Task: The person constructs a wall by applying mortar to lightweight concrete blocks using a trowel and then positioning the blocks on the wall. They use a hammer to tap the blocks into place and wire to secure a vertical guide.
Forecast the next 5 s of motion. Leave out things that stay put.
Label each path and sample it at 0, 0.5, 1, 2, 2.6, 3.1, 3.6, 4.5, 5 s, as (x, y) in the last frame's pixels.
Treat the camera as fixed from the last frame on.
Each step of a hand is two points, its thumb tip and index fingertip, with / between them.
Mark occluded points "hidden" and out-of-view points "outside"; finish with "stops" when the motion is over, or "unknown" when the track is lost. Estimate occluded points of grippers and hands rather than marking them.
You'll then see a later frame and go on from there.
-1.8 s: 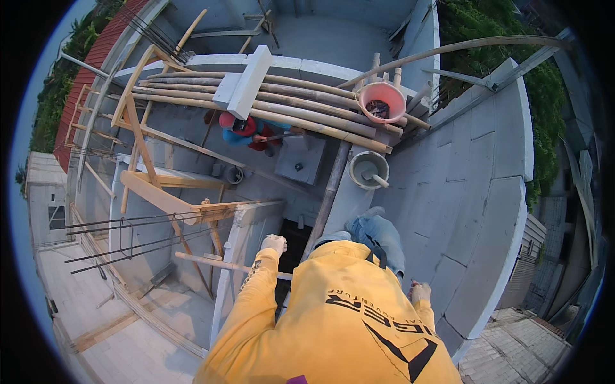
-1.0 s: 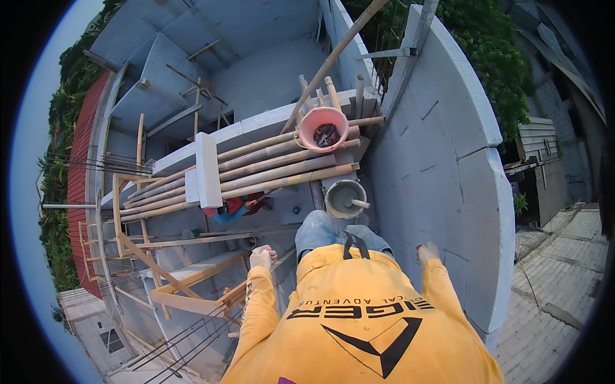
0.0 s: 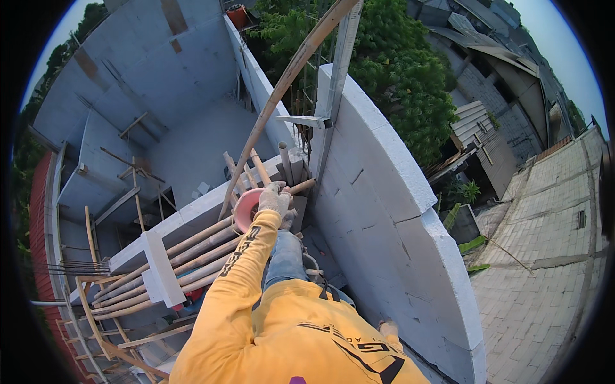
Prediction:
left hand: (287, 188)/(283, 187) (329, 108)/(328, 108) (335, 74)/(335, 78) (327, 67)/(336, 76) (319, 128)/(316, 125) (322, 125)/(322, 119) (322, 99)/(321, 102) (321, 52)/(326, 62) (328, 42)/(336, 67)
right hand: (385, 319)/(382, 321) (379, 329)/(377, 329) (372, 324)/(370, 325) (377, 304)/(378, 307) (383, 311)/(381, 311) (376, 299)/(377, 302) (367, 299)/(366, 301) (350, 320)/(350, 325) (343, 318)/(342, 320)

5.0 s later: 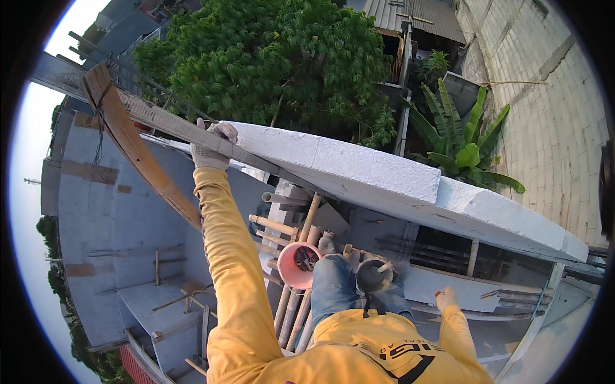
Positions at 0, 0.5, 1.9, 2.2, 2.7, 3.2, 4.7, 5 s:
left hand: (195, 119)/(226, 134) (206, 151)/(210, 144) (248, 153)/(223, 143) (246, 154)/(223, 144) (228, 154)/(220, 149) (214, 125)/(219, 122) (230, 115)/(231, 109) (217, 151)/(221, 146)
right hand: (439, 293)/(440, 294) (410, 262)/(414, 264) (231, 124)/(236, 125) (232, 132)/(238, 129) (231, 163)/(235, 157) (229, 118)/(235, 122) (236, 114)/(243, 115) (256, 130)/(258, 132)

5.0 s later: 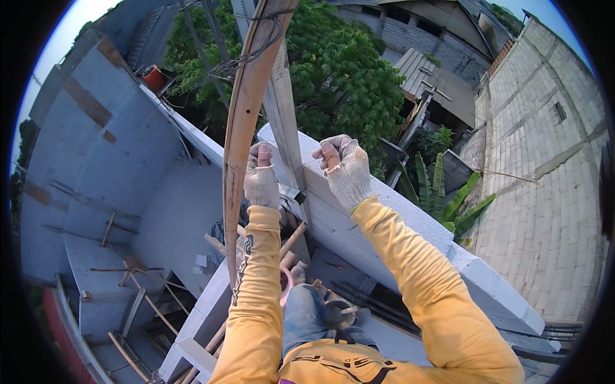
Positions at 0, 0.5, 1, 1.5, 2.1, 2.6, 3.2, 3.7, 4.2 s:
thin white guide string: hidden hidden hidden hidden hidden (334, 148) (373, 160) (396, 166) (389, 151)
left hand: (267, 148)/(268, 144) (257, 190)/(262, 184) (270, 220)/(271, 211) (199, 175)/(208, 171) (232, 128)/(235, 127) (210, 93)/(217, 93) (198, 77)/(201, 76) (197, 113)/(199, 114) (199, 131)/(227, 140)
right hand: (321, 147)/(320, 149) (275, 189)/(278, 185) (268, 165)/(265, 173) (249, 153)/(248, 143) (236, 147)/(234, 131) (272, 213)/(268, 192) (396, 320)/(395, 316) (398, 290)/(398, 282) (280, 166)/(279, 156)

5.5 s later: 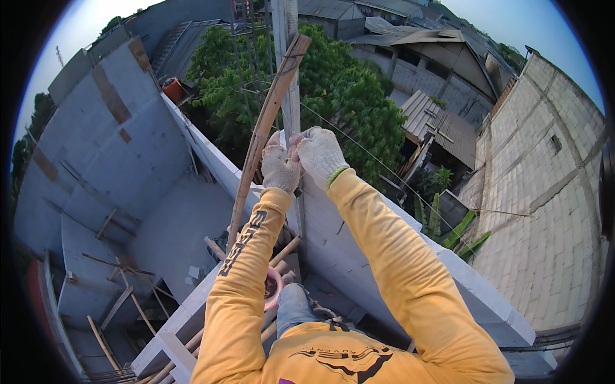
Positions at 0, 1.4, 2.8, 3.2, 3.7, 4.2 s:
thin white guide string: (370, 156) (315, 115) (352, 136) (348, 133) (349, 134) (364, 138)
left hand: (290, 142)/(289, 140) (299, 114)/(283, 110) (309, 136)/(291, 121) (244, 87)/(250, 91) (276, 55)/(282, 58) (281, 61)/(291, 63)
right hand: (300, 137)/(298, 143) (331, 124)/(330, 123) (327, 41)/(323, 51) (310, 49)/(309, 50) (300, 39)/(297, 49) (296, 33)/(293, 36)

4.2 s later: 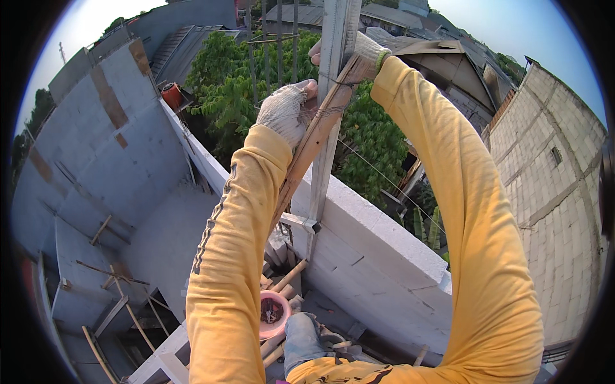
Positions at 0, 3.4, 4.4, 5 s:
thin white guide string: (384, 179) (350, 143) (424, 210) (424, 210)
left hand: (292, 85)/(302, 88) (283, 91)/(273, 80) outside outside
right hand: (307, 51)/(302, 54) (378, 51)/(361, 45) (414, 347)/(411, 345) (397, 345)/(393, 343)

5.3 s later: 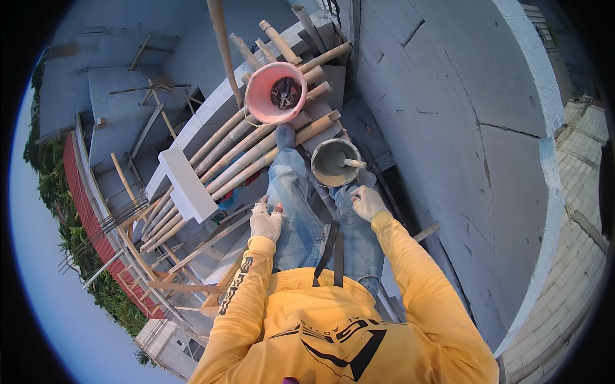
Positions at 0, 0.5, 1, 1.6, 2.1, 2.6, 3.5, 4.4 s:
grey mortar bucket: (335, 162) (339, 163) (334, 156) (354, 183) (374, 185) (359, 150) (356, 150) (373, 70)
trowel with wooden handle: (348, 162) (348, 162) (348, 162) hidden hidden (376, 191) (407, 160) (484, 64)
left hand: (279, 206)/(265, 197) (286, 219)/(266, 202) (280, 209)/(261, 194) (333, 216)/(316, 184) (324, 209)/(301, 147) (306, 185)/(281, 132) (302, 209)/(276, 116) (308, 98)/(299, 55)
right hand: (355, 200)/(355, 194) (317, 198)/(321, 190) (335, 175)/(340, 176) (367, 193)/(361, 198) (195, 282)/(230, 219) (368, 240)/(385, 217) (403, 230)/(421, 211) (544, 75)/(511, 96)

